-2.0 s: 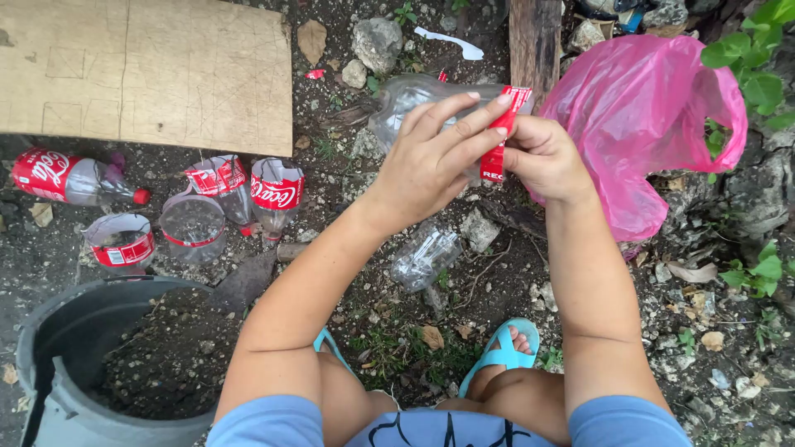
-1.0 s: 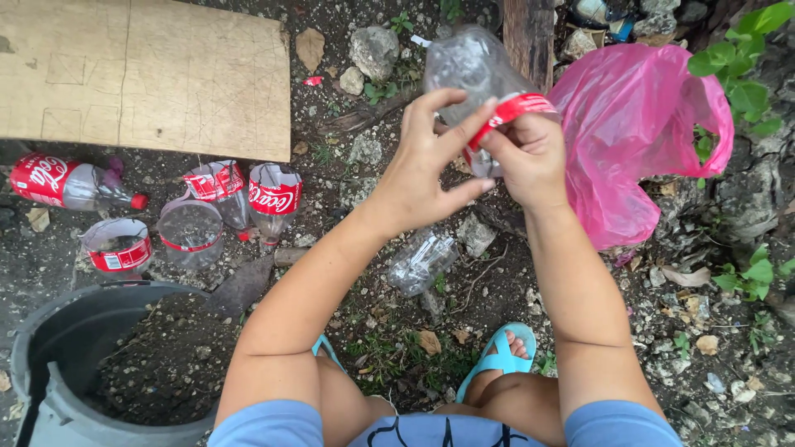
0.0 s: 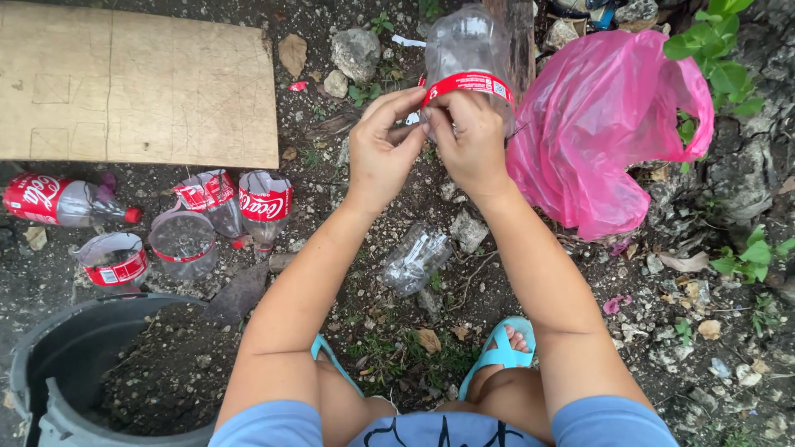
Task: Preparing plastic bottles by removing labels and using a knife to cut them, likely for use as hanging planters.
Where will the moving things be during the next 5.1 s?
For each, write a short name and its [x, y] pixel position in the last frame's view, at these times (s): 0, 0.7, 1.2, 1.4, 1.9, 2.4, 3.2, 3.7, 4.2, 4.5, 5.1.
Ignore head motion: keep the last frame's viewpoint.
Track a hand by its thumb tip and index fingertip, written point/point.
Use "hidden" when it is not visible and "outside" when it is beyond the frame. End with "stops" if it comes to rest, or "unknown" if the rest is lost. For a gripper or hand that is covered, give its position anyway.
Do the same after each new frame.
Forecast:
cut bottle bottom with red label strip: [470, 65] [471, 67] [456, 78] [455, 79] [423, 130] [421, 138] [417, 126] [421, 129] [417, 141] [416, 143] [425, 142]
left hand: [422, 127]/[424, 92] [420, 126]/[423, 95] [416, 119]/[413, 94] [414, 117]/[409, 92] [400, 133]/[399, 117] [389, 139]/[389, 136] [395, 140]/[389, 122] [395, 141]/[394, 123] [391, 134]/[396, 122] [392, 133]/[395, 133] [381, 120]/[387, 123]
right hand: [433, 109]/[437, 105] [429, 107]/[430, 108] [424, 108]/[423, 104] [421, 108]/[421, 104] [416, 122]/[413, 116] [399, 140]/[401, 133] [401, 130]/[404, 126] [401, 126]/[403, 122] [401, 132]/[401, 129] [399, 135]/[400, 133] [409, 135]/[408, 128]

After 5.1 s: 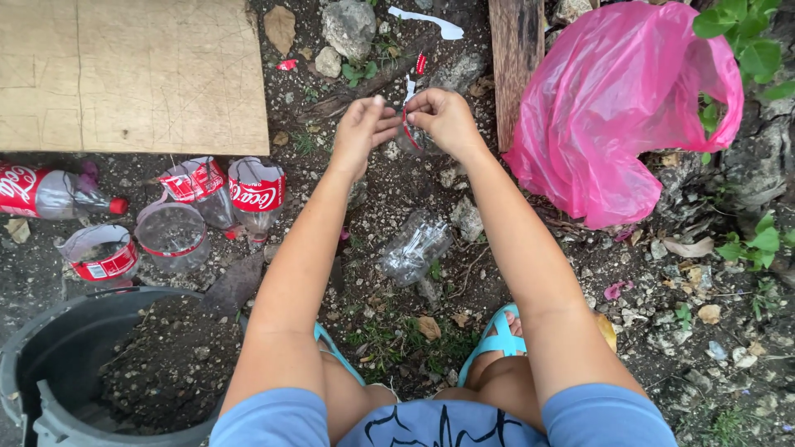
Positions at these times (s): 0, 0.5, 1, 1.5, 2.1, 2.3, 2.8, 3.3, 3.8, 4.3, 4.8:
cut bottle bottom with red label strip: [425, 124] [422, 127] [415, 132] [419, 128] [404, 131] [410, 128] [409, 127] [410, 132] [413, 125] [416, 125] [422, 119]
broad machete with wooden handle: [240, 279] [240, 279] [240, 279] [240, 279] [240, 279] [240, 279] [240, 279] [205, 311] [168, 346] [385, 226] [378, 228]
left hand: [378, 100]/[384, 103] [369, 98]/[369, 97] [353, 113]/[354, 114] [391, 119]/[388, 113] [240, 361]/[233, 333] [287, 288]/[282, 277] [230, 355]/[234, 319] outside/[181, 443] [169, 341]/[152, 334] [356, 220]/[359, 220] [395, 112]/[395, 112]
right hand: [408, 117]/[408, 109] [405, 130]/[404, 117] [404, 132]/[403, 118] [403, 135]/[399, 121] [399, 135]/[395, 119] [402, 132]/[399, 115] [406, 136]/[402, 119] [408, 137]/[404, 119] [416, 127]/[411, 110] [412, 128]/[407, 114] [405, 130]/[401, 119]

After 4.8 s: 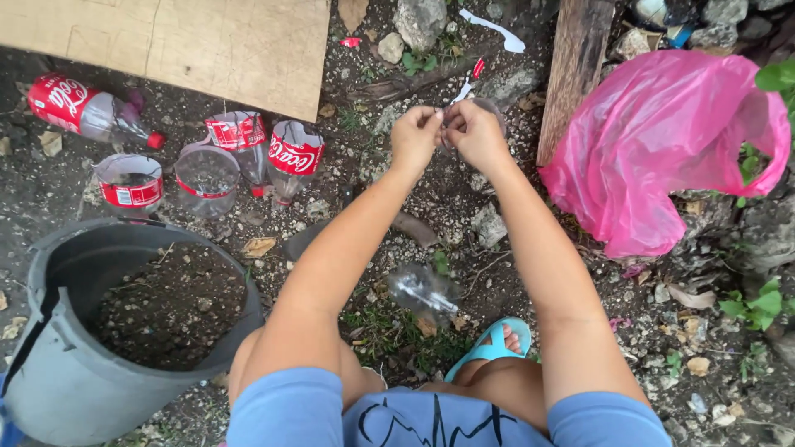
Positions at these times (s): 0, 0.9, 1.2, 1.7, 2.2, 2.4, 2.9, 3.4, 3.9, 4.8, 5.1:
cut bottle bottom with red label strip: [466, 124] [472, 121] [480, 145] [454, 106] [454, 119] [457, 119] [458, 129] [456, 128] [461, 130] [451, 121] [457, 122]
left hand: [441, 112]/[440, 113] [467, 124]/[465, 120] [470, 132]/[470, 126] [462, 100]/[459, 97] [467, 113]/[466, 105] [455, 106]/[455, 97] [461, 87]/[468, 86] [456, 91]/[462, 91] [455, 86]/[467, 78] [477, 112]/[477, 109] [481, 116]/[482, 109]
right hand: [447, 131]/[446, 120] [492, 104]/[489, 95] [493, 80]/[491, 73] [475, 103]/[472, 93] [472, 104]/[474, 100] [481, 103]/[484, 99] [477, 113]/[479, 106] [462, 125]/[463, 108] [481, 112]/[490, 106] [492, 120]/[487, 111] [490, 128]/[492, 126]

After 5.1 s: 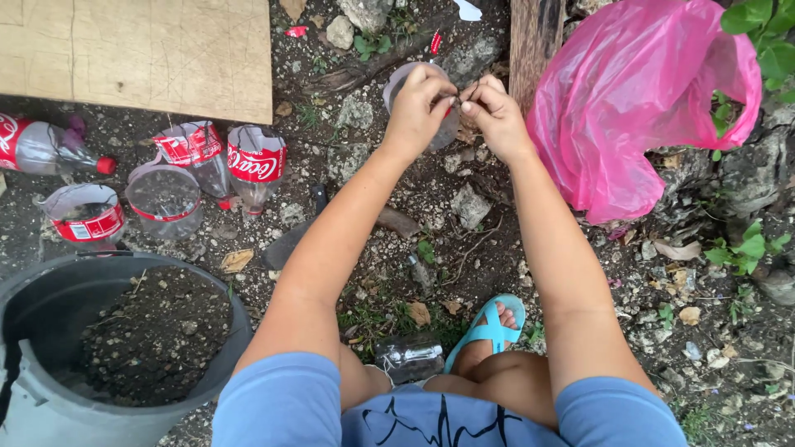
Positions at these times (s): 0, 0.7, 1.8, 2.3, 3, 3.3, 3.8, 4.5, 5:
cut bottle bottom with red label strip: [425, 106] [428, 99] [437, 108] [428, 106] [427, 137] [417, 134] [444, 133] [434, 150] [441, 137]
left hand: [450, 96]/[450, 88] [450, 87]/[442, 88] [450, 93]/[440, 92] [454, 87]/[437, 83] [421, 79]/[420, 76] [429, 75]/[427, 73] [448, 103]/[448, 60] [451, 107]/[448, 100] [443, 100]/[440, 95]
right hand: [462, 107]/[464, 104] [465, 87]/[466, 84] [473, 77]/[485, 61] [445, 103]/[447, 96] [453, 103]/[455, 96] [435, 123]/[426, 114] [465, 95]/[473, 86] [456, 99]/[465, 91] [457, 91]/[455, 86]

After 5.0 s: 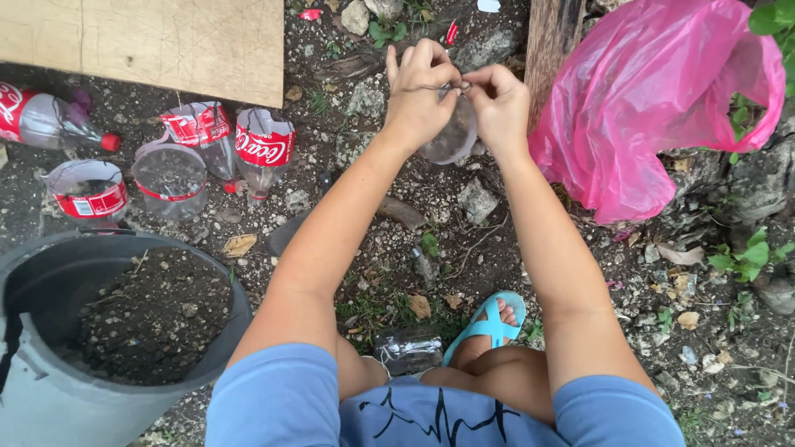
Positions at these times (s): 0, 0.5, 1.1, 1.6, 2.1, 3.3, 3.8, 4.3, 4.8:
cut bottle bottom with red label strip: [451, 132] [442, 124] [452, 116] [445, 122] [440, 127] hidden [133, 134] [126, 143] [116, 156]
clear unlabelled cut bottle: [409, 350] [409, 350] [409, 350] [409, 350] [409, 350] [409, 350] [399, 352] [379, 301] [349, 146]
left hand: [454, 93]/[452, 89] [446, 92]/[446, 92] [454, 88]/[452, 82] [441, 106]/[442, 95] [451, 99]/[450, 92] unknown
right hand: [469, 85]/[467, 80] [462, 94]/[465, 88] [466, 81]/[468, 86] [478, 67]/[479, 75] [467, 70]/[465, 74] [432, 223]/[427, 209] [425, 361]/[390, 364] [397, 309]/[373, 276] [388, 157]/[384, 156]

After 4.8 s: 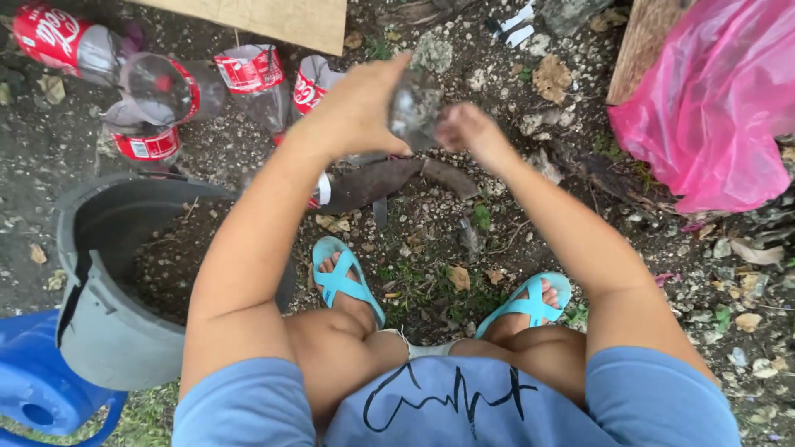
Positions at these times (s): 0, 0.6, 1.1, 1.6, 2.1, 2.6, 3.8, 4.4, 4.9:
clear unlabelled cut bottle: [416, 109] [384, 40] [385, 29] [427, 18] [465, 19] [486, 22] [490, 5] [501, 20] [509, 11]
broad machete with wooden handle: [391, 176] [394, 205] [400, 221] stops
small black-handled knife: [379, 205] [379, 205] [373, 166] [529, 127] [619, 37] [767, 17] outside outside outside
left hand: [403, 157]/[410, 53] [380, 100]/outside [379, 97]/outside [427, 69]/outside [461, 66]/outside [454, 74]/outside [456, 57]/outside [460, 76]/outside [462, 72]/outside
right hand: [447, 123]/[440, 121] [445, 197]/[441, 188] [382, 175]/[373, 160] [569, 158]/[574, 136] [598, 80]/[584, 74] [558, 103]/[577, 66] [535, 100]/[530, 54] [547, 113]/[536, 71] [545, 110]/[534, 70]

